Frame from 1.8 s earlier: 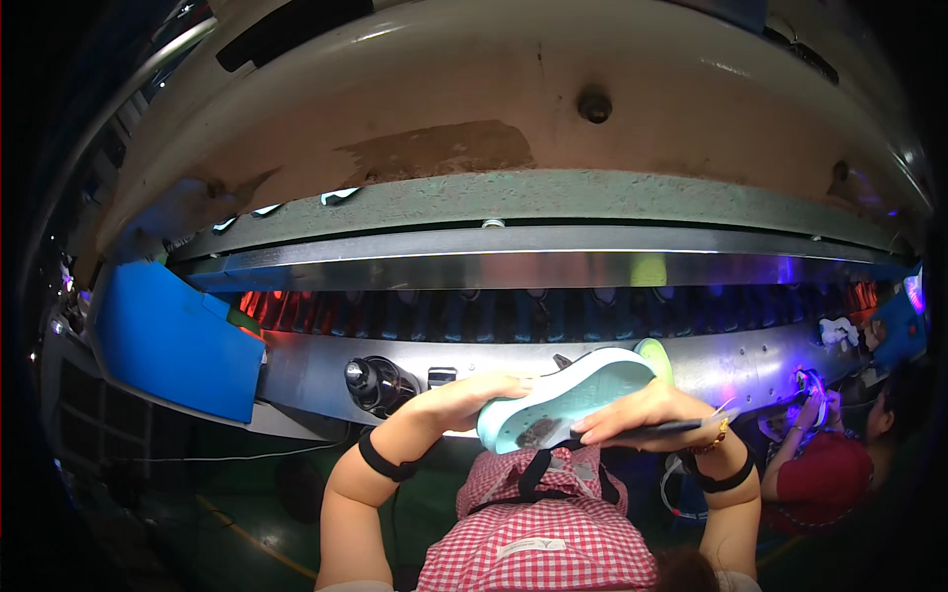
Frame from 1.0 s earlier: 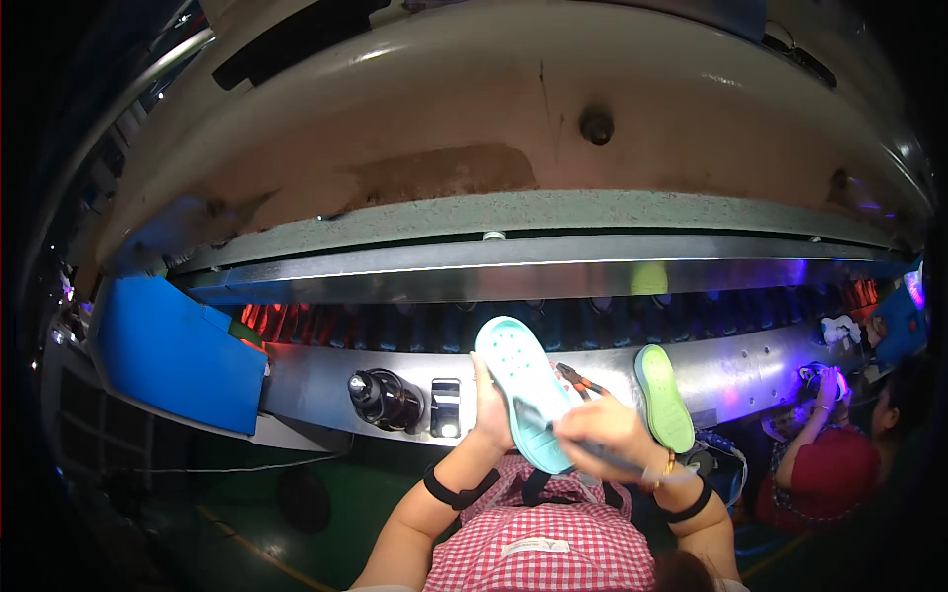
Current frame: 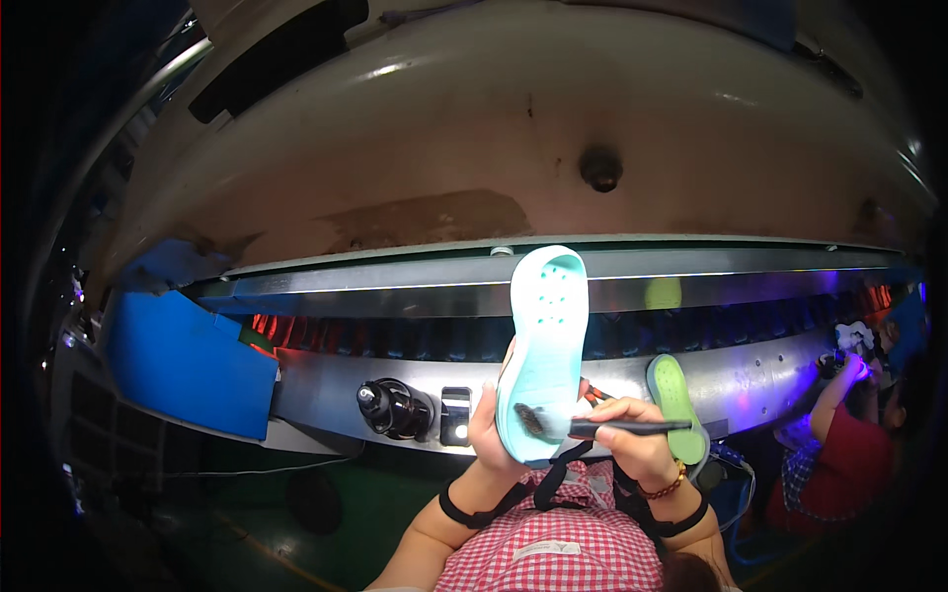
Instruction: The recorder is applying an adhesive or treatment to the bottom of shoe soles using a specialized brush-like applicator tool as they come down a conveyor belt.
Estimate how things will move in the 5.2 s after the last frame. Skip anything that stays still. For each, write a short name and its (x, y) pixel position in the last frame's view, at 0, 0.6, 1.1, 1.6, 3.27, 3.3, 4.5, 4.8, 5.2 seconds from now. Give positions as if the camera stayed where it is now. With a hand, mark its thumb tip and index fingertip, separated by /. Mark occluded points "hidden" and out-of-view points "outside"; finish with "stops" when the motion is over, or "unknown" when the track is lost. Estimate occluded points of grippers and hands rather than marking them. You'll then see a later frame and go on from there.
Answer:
black-handled applicator brush: (607, 428) (606, 445) (612, 468) (606, 451) (673, 415) (673, 415) (622, 368) (582, 430) (606, 422)
light blue shoe sole: (544, 355) (543, 337) (586, 385) (576, 412) hidden hidden hidden hidden hidden
light blue shoe sole: hidden hidden hidden hidden hidden hidden (572, 405) (546, 385) (560, 410)
left hand: (486, 378)/(532, 336) (479, 364)/(512, 328) (536, 381)/(571, 365) (553, 395)/(574, 388) (504, 174)/(533, 171) (513, 176)/(538, 174) (520, 376)/(586, 370) (504, 372)/(551, 358) (504, 379)/(570, 369)
right hand: (601, 441)/(592, 422) (592, 446)/(583, 429) (613, 478)/(588, 473) (638, 459)/(605, 459) (668, 425)/(668, 403) (666, 426)/(667, 403) (609, 376)/(604, 363) (575, 429)/(570, 418) (587, 427)/(581, 411)

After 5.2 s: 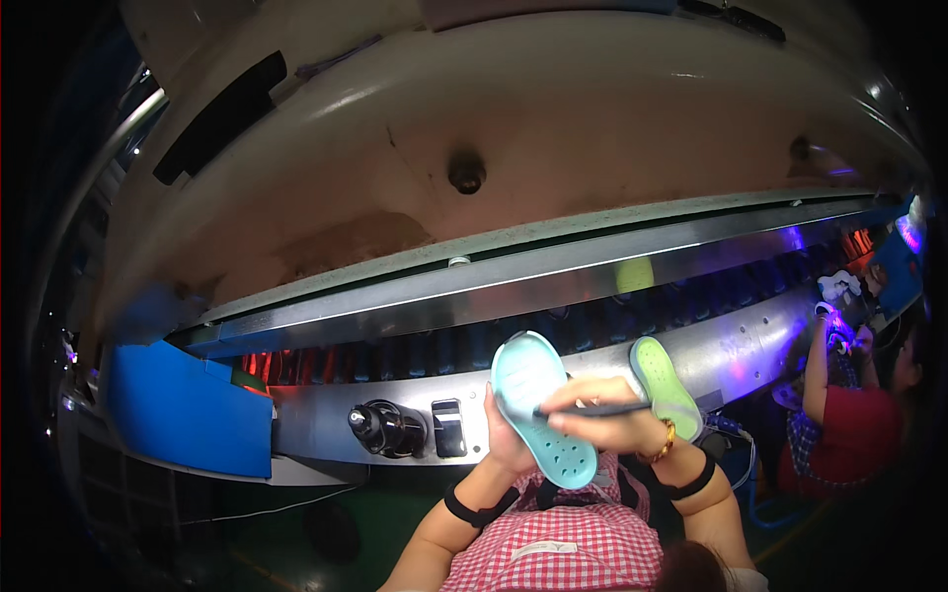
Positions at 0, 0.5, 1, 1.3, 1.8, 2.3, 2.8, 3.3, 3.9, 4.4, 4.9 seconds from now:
black-handled applicator brush: (581, 413) (589, 413) (602, 413) (598, 441) (608, 448) (620, 422) (592, 410) (579, 471) (579, 427) (588, 419) (589, 445)
light blue shoe sole: (541, 408) (497, 385) (475, 376) (532, 360) (579, 410) (550, 408) (528, 412) (493, 401) (500, 362) (504, 346) (555, 373)
left hand: (481, 385)/(544, 367) (426, 386)/(507, 356) (401, 383)/(484, 337) (475, 388)/(529, 367) (543, 403)/(568, 395) (496, 405)/(523, 394) (461, 377)/(534, 360) (421, 382)/(498, 343) (446, 384)/(506, 348) (445, 368)/(494, 338) (500, 372)/(543, 363)
right hand: (563, 421)/(554, 406) (576, 433)/(568, 417) (590, 438)/(580, 424) (582, 451)/(567, 436) (607, 463)/(585, 455) (617, 445)/(601, 431) (576, 428)/(569, 411) (564, 472)/(554, 458) (573, 443)/(561, 428) (576, 441)/(564, 424) (589, 459)/(570, 450)

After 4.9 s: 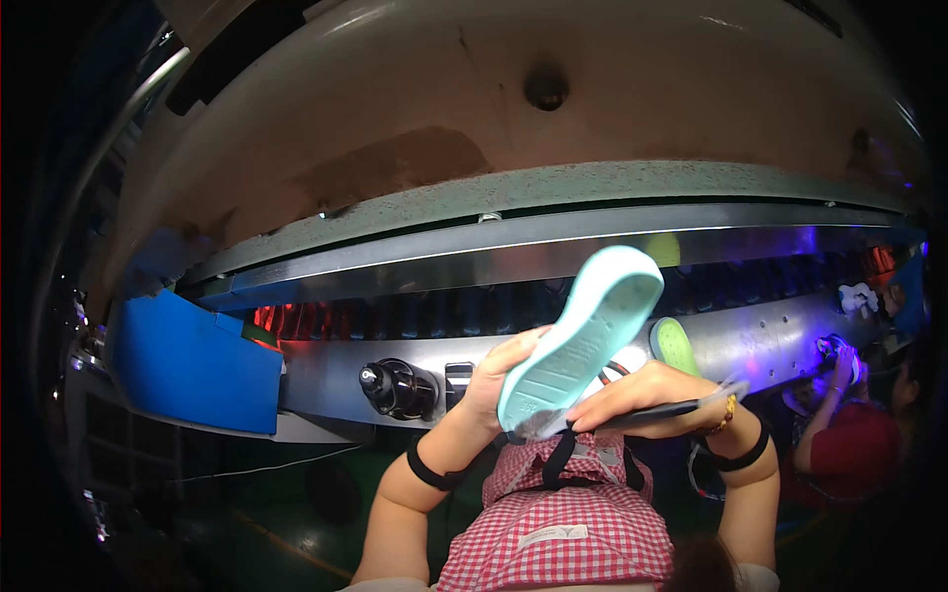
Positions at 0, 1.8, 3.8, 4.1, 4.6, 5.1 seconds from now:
black-handled applicator brush: (610, 420) (671, 367) (716, 374) (658, 376) (619, 415) (643, 407)
light blue shoe sole: hidden hidden (543, 303) (602, 385) (567, 368) (580, 381)
left hand: (525, 337)/(569, 331) (422, 161)/(433, 147) (522, 351)/(549, 322) (552, 363)/(618, 358) (520, 350)/(578, 339) (527, 346)/(590, 334)
right hand: (609, 436)/(591, 425) (675, 370)/(663, 358) (709, 383)/(708, 362) (653, 382)/(645, 367) (612, 423)/(607, 410) (621, 421)/(613, 405)

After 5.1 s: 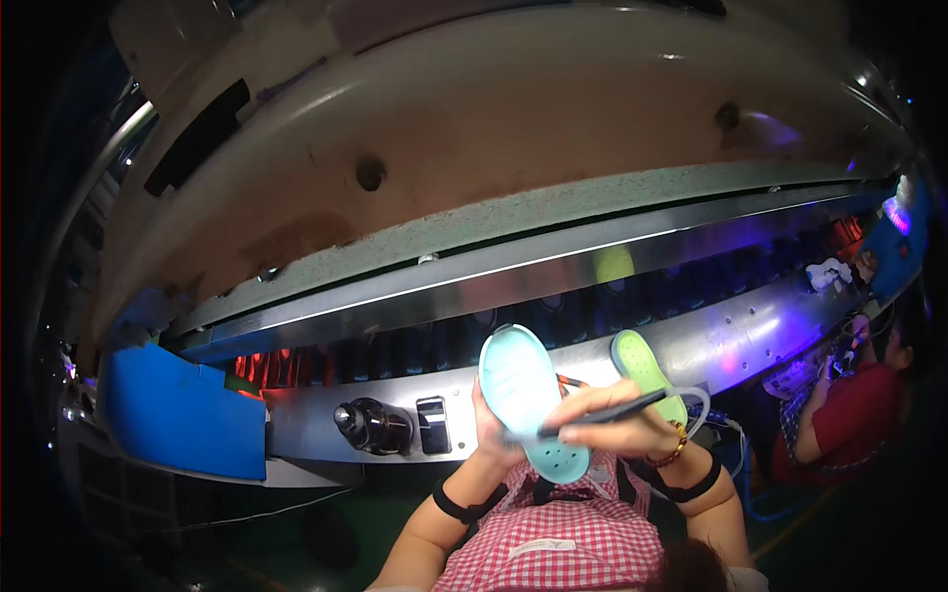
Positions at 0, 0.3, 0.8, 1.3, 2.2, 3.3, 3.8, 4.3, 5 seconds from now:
black-handled applicator brush: (587, 419) (599, 413) (595, 433) (592, 424) (608, 407) (587, 430) (568, 408) (564, 411) (575, 448)
light blue shoe sole: (530, 401) (510, 391) (474, 369) (532, 357) (539, 402) (480, 388) (476, 350) (467, 340) (537, 392)
left hand: (476, 373)/(535, 356) (448, 368)/(525, 347) (402, 362)/(480, 330) (480, 377)/(525, 361) (492, 403)/(523, 390) (388, 376)/(466, 338) (413, 377)/(477, 338) (420, 371)/(470, 336) (501, 379)/(530, 379)
right hand: (567, 434)/(556, 419) (575, 438)/(564, 424) (583, 441)/(570, 428) (577, 444)/(561, 428) (604, 429)/(588, 416) (562, 459)/(552, 442) (566, 421)/(556, 407) (549, 440)/(535, 423) (574, 457)/(549, 451)

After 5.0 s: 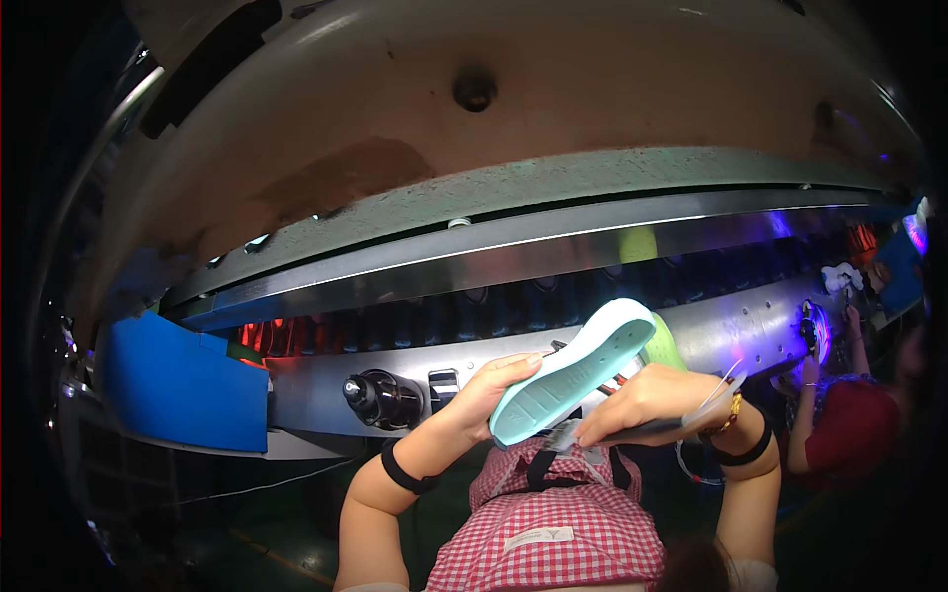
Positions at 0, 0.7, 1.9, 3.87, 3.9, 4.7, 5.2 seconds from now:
black-handled applicator brush: (615, 432) (635, 386) (680, 370) (600, 409) (606, 392) (597, 425) (598, 410)
light blue shoe sole: hidden hidden hidden (528, 374) (534, 376) (495, 356) (474, 339)
left hand: (538, 356)/(566, 357) (527, 365)/(549, 365) (466, 161)/(499, 159) (478, 352)/(539, 340) (482, 352)/(544, 339) (428, 344)/(512, 322) (396, 341)/(480, 297)
right hand: (612, 442)/(588, 435) (636, 399)/(616, 391) (687, 372)/(674, 356) (582, 425)/(574, 410) (583, 407)/(577, 391) (580, 431)/(569, 418) (589, 420)/(579, 404)

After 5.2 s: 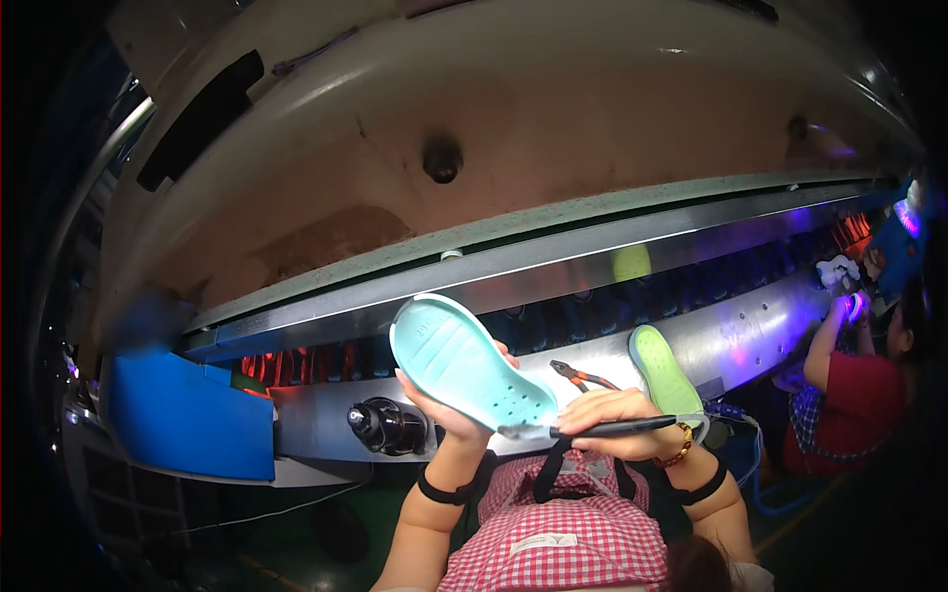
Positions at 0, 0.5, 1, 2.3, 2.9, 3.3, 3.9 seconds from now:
black-handled applicator brush: (592, 429) (601, 428) (606, 441) (580, 445) (586, 449) (579, 414) (564, 452)
light blue shoe sole: (468, 367) (531, 353) (571, 391) (513, 392) (484, 379) (512, 343) (487, 334)
left hand: (394, 373)/(472, 326) (477, 377)/(526, 356) (531, 381)/(556, 390) (455, 372)/(522, 351) (422, 378)/(490, 337) (452, 373)/(509, 336) (435, 367)/(484, 323)
right hand: (584, 439)/(574, 424) (586, 445)/(570, 429) (593, 460)/(573, 449) (570, 445)/(563, 435) (579, 461)/(565, 444) (578, 426)/(567, 412) (550, 456)/(540, 436)

